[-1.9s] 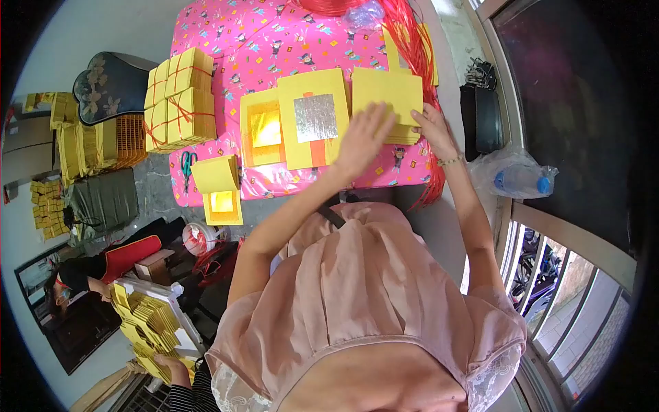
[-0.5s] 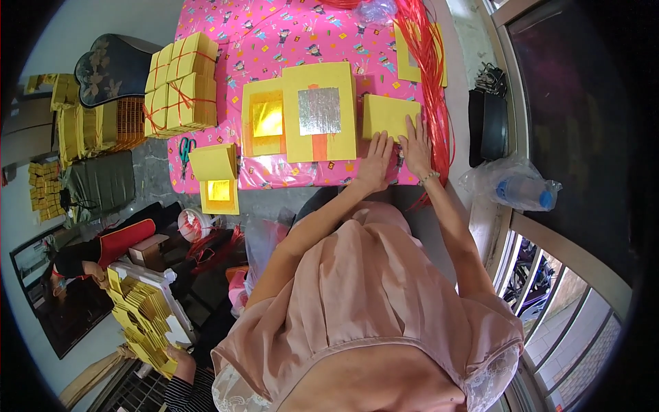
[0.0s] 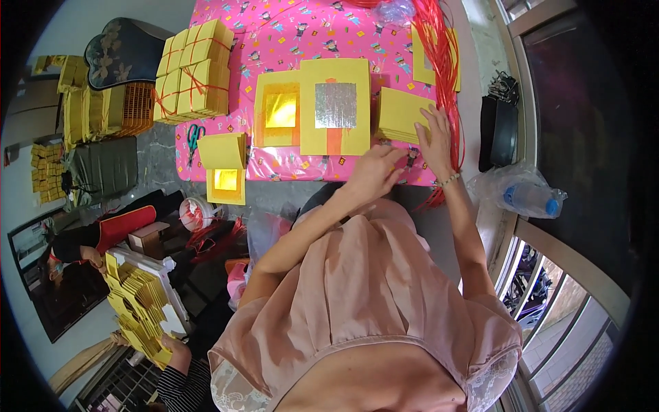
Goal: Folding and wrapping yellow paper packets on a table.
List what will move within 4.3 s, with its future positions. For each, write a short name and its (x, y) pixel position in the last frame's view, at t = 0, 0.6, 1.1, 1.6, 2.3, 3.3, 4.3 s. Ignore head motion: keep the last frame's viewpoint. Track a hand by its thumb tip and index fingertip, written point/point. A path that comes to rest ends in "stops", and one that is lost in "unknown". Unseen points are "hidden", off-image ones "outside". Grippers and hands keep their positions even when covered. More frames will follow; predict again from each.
yellow paper with silver foil: (335, 106) (334, 106) (335, 106) (335, 105) (334, 82) (334, 81) (335, 76)
left hand: (399, 174)/(403, 151) (327, 160)/(326, 141) (325, 157)/(325, 146) (325, 153)/(324, 143) (341, 137)/(341, 106) (357, 123)/(341, 89) (359, 130)/(343, 92)
right hand: (418, 125)/(423, 109) (359, 156)/(358, 146) (358, 145)/(361, 145) (360, 143)/(363, 145) (358, 76)/(362, 75) (333, 66)/(332, 60) (349, 99)/(353, 97)

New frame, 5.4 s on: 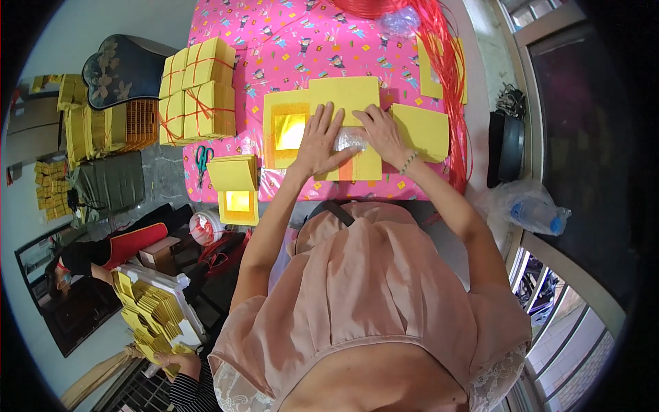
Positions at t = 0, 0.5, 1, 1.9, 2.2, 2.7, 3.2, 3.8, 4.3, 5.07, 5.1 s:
yellow paper with silver foil: (344, 100) (342, 92) (406, 107) (413, 131) (411, 131) (414, 131) (417, 132) stops
yellow paper with silver foil: (350, 149) (350, 149) (350, 149) (350, 149) (350, 149) (350, 149) (350, 149) (346, 141) (343, 139) (338, 126) (336, 122)
left hand: (354, 152)/(341, 110) (332, 116)/(337, 97) (390, 127)/(403, 109) (404, 154)/(408, 132) (400, 157)/(405, 132) (409, 174)/(419, 146) (359, 197)/(364, 184) (337, 182)/(333, 167) (335, 177)/(333, 168) (339, 155)/(334, 132) (341, 155)/(336, 130)
right hand: (356, 127)/(360, 117) (354, 118)/(354, 109) (427, 117)/(434, 105) (429, 143)/(440, 130) (430, 145)/(444, 129) unknown

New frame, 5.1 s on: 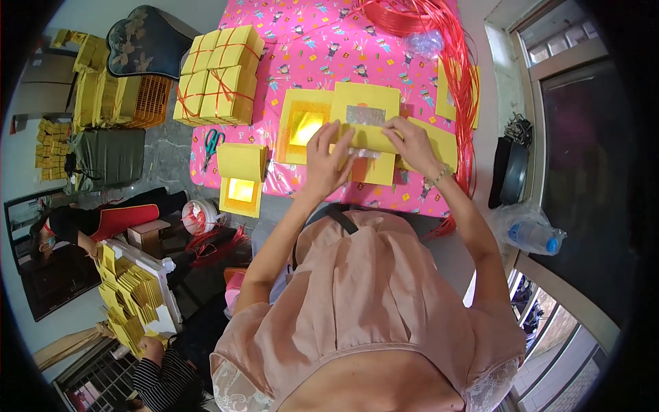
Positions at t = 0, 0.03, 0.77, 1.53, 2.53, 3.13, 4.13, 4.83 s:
yellow paper with silver foil: (366, 122) (365, 118) (365, 110) (364, 109) (365, 110) (366, 106) (426, 141) (421, 146)
right hand: (383, 134)/(387, 130) (384, 127)/(387, 124) (370, 89)/(370, 84) (367, 93)/(366, 88) (379, 132)/(384, 130) (375, 134)/(374, 121) (442, 154)/(453, 140) (430, 160)/(441, 140)

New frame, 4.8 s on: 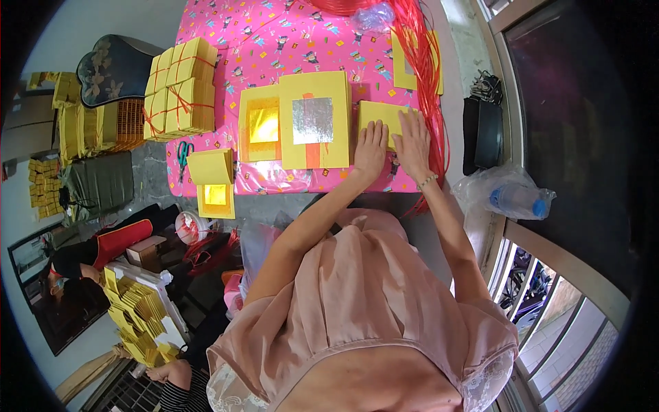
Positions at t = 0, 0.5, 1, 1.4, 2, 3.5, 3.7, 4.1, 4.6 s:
folded yellow packet with gold foil: (213, 183) (213, 183) (213, 183) (213, 183) (208, 185) (219, 165) (218, 164) (212, 166) (206, 168)
left hand: (380, 147)/(382, 124) (384, 168)/(382, 132) (391, 177)/(398, 145) (327, 208)/(328, 199) (227, 218)/(235, 214) unknown
right hand: (397, 136)/(404, 113) (388, 140)/(391, 119) (391, 135)/(393, 113) (389, 110)/(389, 92) (236, 175)/(229, 171) (247, 179)/(235, 165) (243, 179)/(232, 166) (249, 184)/(239, 171) (266, 183)/(257, 168)

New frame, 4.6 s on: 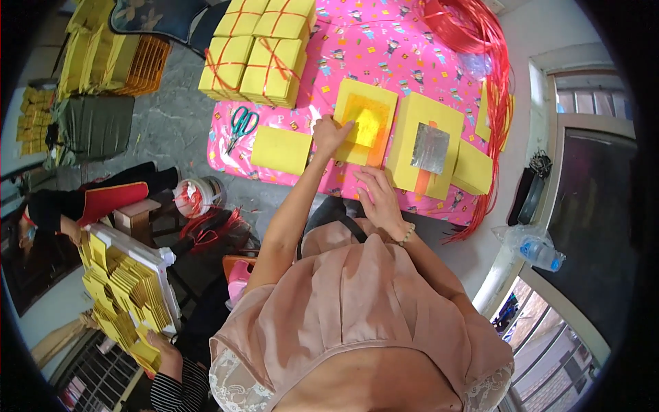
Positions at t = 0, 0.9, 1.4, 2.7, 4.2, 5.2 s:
stack of gold-foil yellow sheets: (364, 124) (373, 122) (414, 149) (426, 151) (433, 175) (433, 175)
yellow paper with gold foil: hidden hidden hidden (418, 146) (424, 141) (418, 119)
left hand: (353, 123)/(329, 118) (349, 114)/(330, 94) (393, 142)/(378, 128) (414, 196)/(415, 176) (414, 181)/(414, 174) (417, 156)/(429, 130)
right hand: (360, 190)/(356, 173) (406, 171)/(416, 147) (433, 164)/(431, 152) (439, 194)/(441, 176) (443, 185)/(444, 157) (439, 125)/(438, 124)

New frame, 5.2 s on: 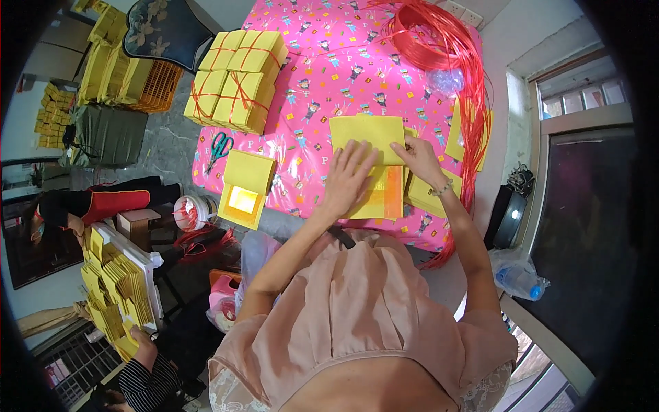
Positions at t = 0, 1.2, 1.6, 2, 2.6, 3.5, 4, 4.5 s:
yellow paper with gold foil: (368, 140) (366, 141) (366, 142) (364, 140) (364, 139) (364, 139) (362, 132) (323, 157)
right hand: (392, 145)/(396, 145) (363, 127)/(362, 116) (363, 126)/(362, 117) (364, 129)/(362, 116) (375, 195)/(378, 157) (382, 166)/(378, 148) (382, 157)/(379, 140) (332, 143)/(329, 133)

